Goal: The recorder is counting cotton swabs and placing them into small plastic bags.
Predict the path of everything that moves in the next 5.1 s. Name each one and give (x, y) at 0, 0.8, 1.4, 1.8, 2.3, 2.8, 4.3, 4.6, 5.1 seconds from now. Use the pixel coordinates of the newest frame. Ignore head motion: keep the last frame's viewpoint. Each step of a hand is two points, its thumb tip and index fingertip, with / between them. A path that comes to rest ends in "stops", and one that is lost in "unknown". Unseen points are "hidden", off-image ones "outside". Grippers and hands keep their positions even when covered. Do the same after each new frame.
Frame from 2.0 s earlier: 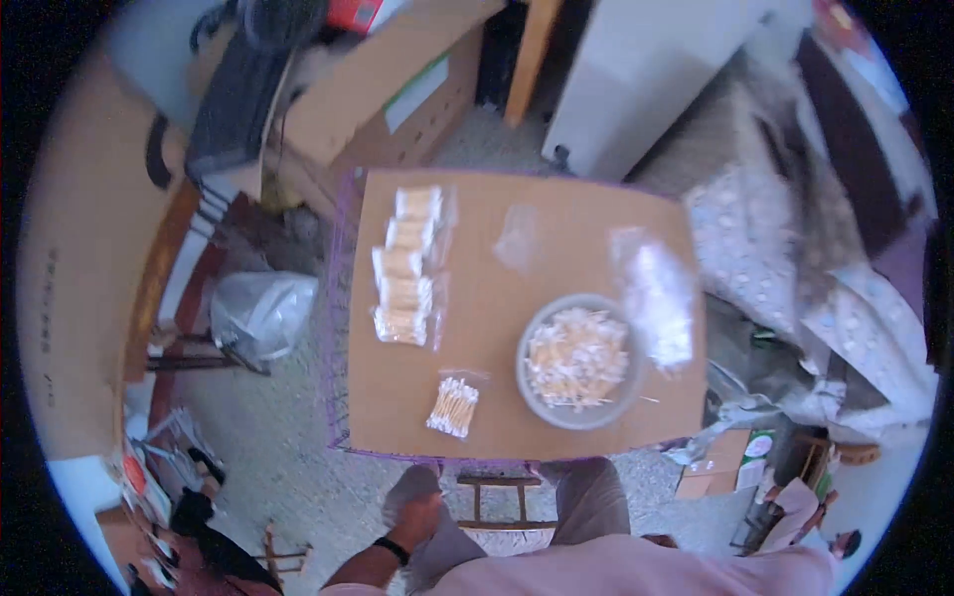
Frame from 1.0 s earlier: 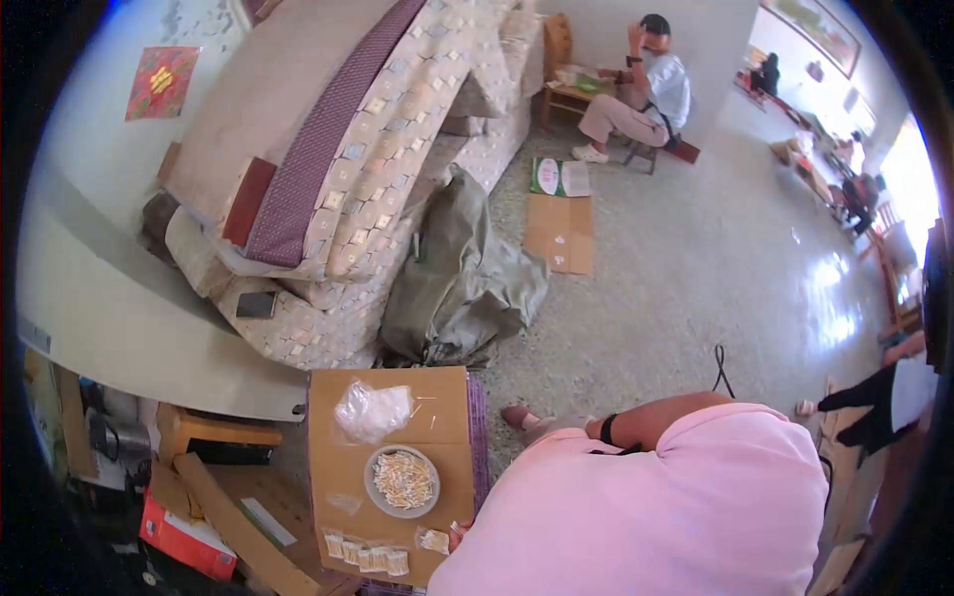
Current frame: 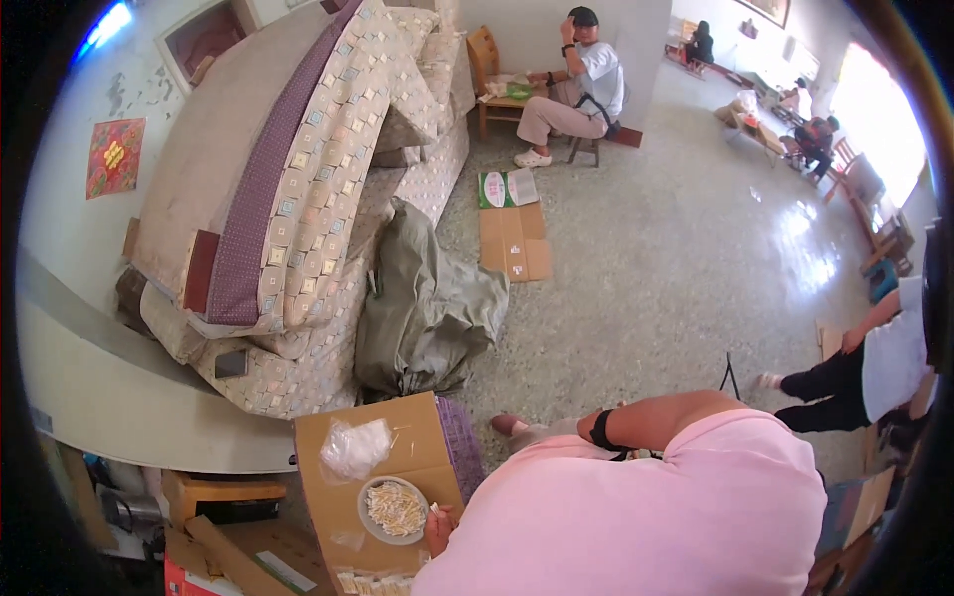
small bunch of cotton swabs: (434, 508) hidden hidden hidden hidden (549, 458) (435, 536) (437, 550) (538, 544)
bunch of keys: hidden hidden (602, 436) (666, 333) (759, 332) hidden hidden hidden hidden
left hand: (438, 510)/(448, 509) (538, 462)/(550, 463) (555, 471)/(569, 469) (557, 471)/(567, 472) (554, 471)/(564, 473) (553, 464)/(561, 466) (435, 537)/(450, 525) (442, 550)/(454, 542) (541, 547)/(541, 544)

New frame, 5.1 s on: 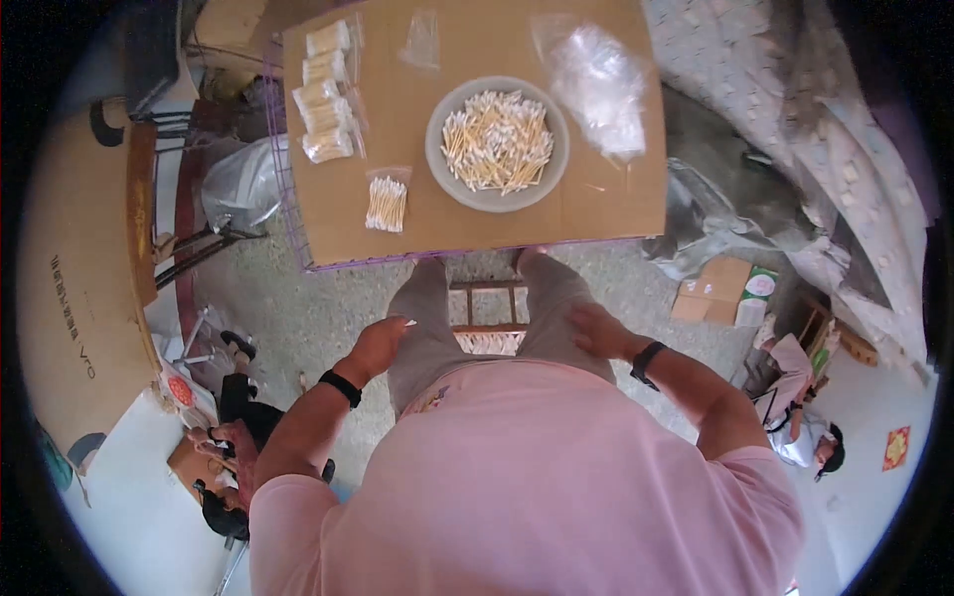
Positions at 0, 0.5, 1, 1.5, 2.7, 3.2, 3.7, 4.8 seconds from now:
purple wire cage with cardboard top: (470, 127) (470, 127) (470, 127) (470, 127) (470, 127) (470, 127) (481, 163) (466, 259)
small bunch of cotton swabs: (408, 323) (411, 314) (413, 306) (415, 299) hidden (363, 401) (266, 252) (240, 296)
left hand: (405, 331)/(408, 326) (408, 311)/(415, 302) (403, 320)/(406, 314) (411, 307)/(416, 300) (450, 548)/(451, 549) (357, 406)/(366, 397) (271, 251)/(275, 239) (244, 292)/(249, 279)
right hand: (573, 342)/(569, 316) (568, 299)/(563, 286) (583, 290)/(577, 278) (579, 276)/(574, 268) (556, 319)/(553, 310) (638, 225)/(656, 204) (630, 226)/(639, 208) (663, 307)/(671, 291)

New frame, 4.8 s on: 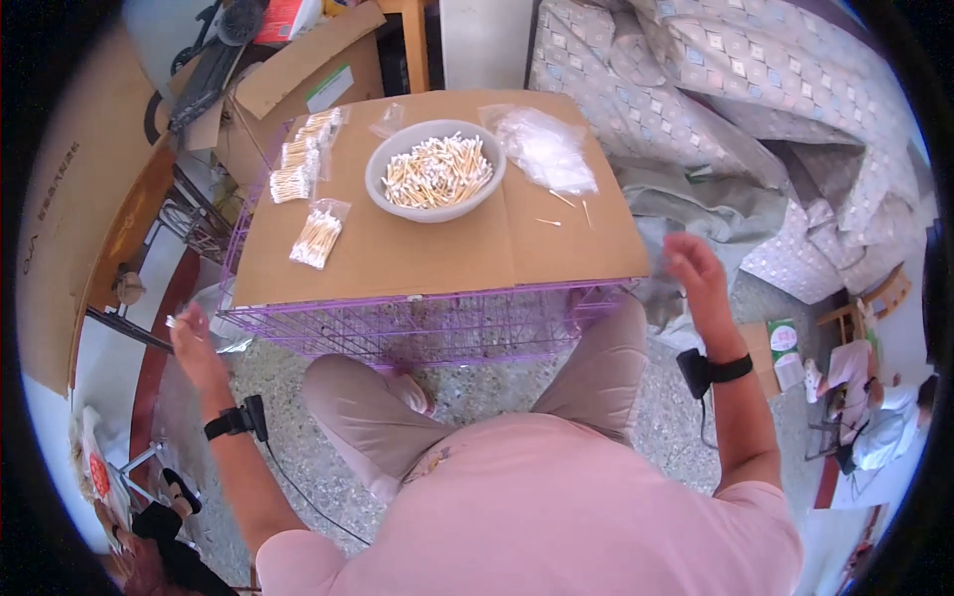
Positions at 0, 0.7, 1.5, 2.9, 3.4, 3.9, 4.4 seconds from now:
small bunch of cotton swabs: (174, 323) (231, 266) (245, 269) (356, 222) (377, 218) (389, 215) (421, 204)
left hand: (180, 320)/(190, 313) (226, 258)/(243, 258) (260, 248)/(282, 248) (362, 220)/(384, 227) (382, 220)/(402, 226) (392, 219)/(410, 226) (424, 212)/(437, 212)

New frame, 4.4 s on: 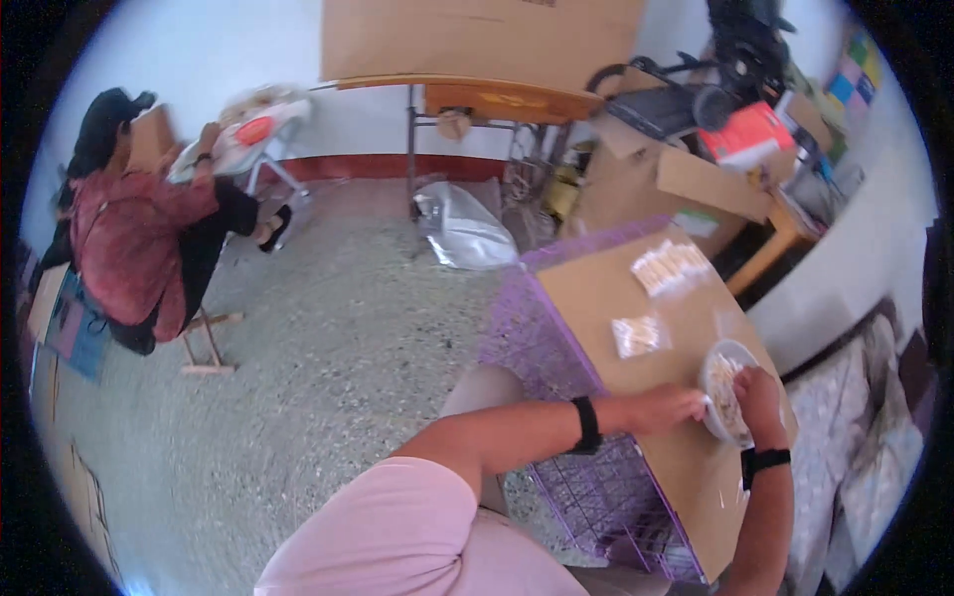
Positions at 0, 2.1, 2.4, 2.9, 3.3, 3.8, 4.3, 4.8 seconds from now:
small bunch of cotton swabs: (702, 402) (701, 406) (705, 411) (715, 418) (714, 426) (659, 445) (634, 466) (630, 489)
single cotton swab: hidden (713, 427) (707, 428) (721, 430) (718, 437) (681, 456) (636, 475) hidden
left hand: (701, 410)/(699, 416) (707, 408)/(704, 425) (707, 418)/(703, 430) (717, 427)/(710, 440) (713, 435)/(706, 447) (657, 457)/(651, 473) (635, 475)/(628, 489) (633, 491)/(619, 505)
right hand: (740, 388)/(743, 387) (730, 426)/(729, 424) (721, 429)/(722, 426) (731, 433)/(733, 433) (731, 435)/(731, 437) (672, 458)/(669, 460) (643, 480)/(645, 476) (637, 490)/(636, 485)

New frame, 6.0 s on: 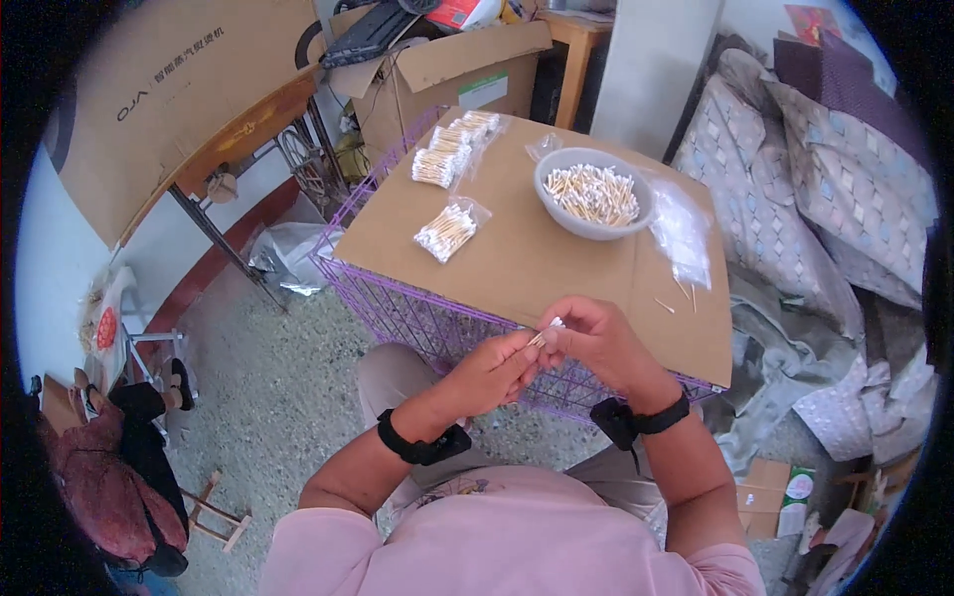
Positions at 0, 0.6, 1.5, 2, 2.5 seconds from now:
small bunch of cotton swabs: (544, 334) (577, 291) (579, 280) (569, 249) (567, 265)
small zip bag of cotton swabs: (449, 229) (459, 239) (484, 269) (526, 274) (539, 289)
left hand: (538, 343)/(545, 365) (445, 250)/(443, 232) (509, 239)/(512, 236) (537, 241)/(539, 237) (555, 255)/(553, 250)
right hand: (550, 333)/(544, 329) (593, 287)/(590, 286) (595, 277)/(590, 275) (584, 250)/(582, 243) (575, 267)/(574, 257)

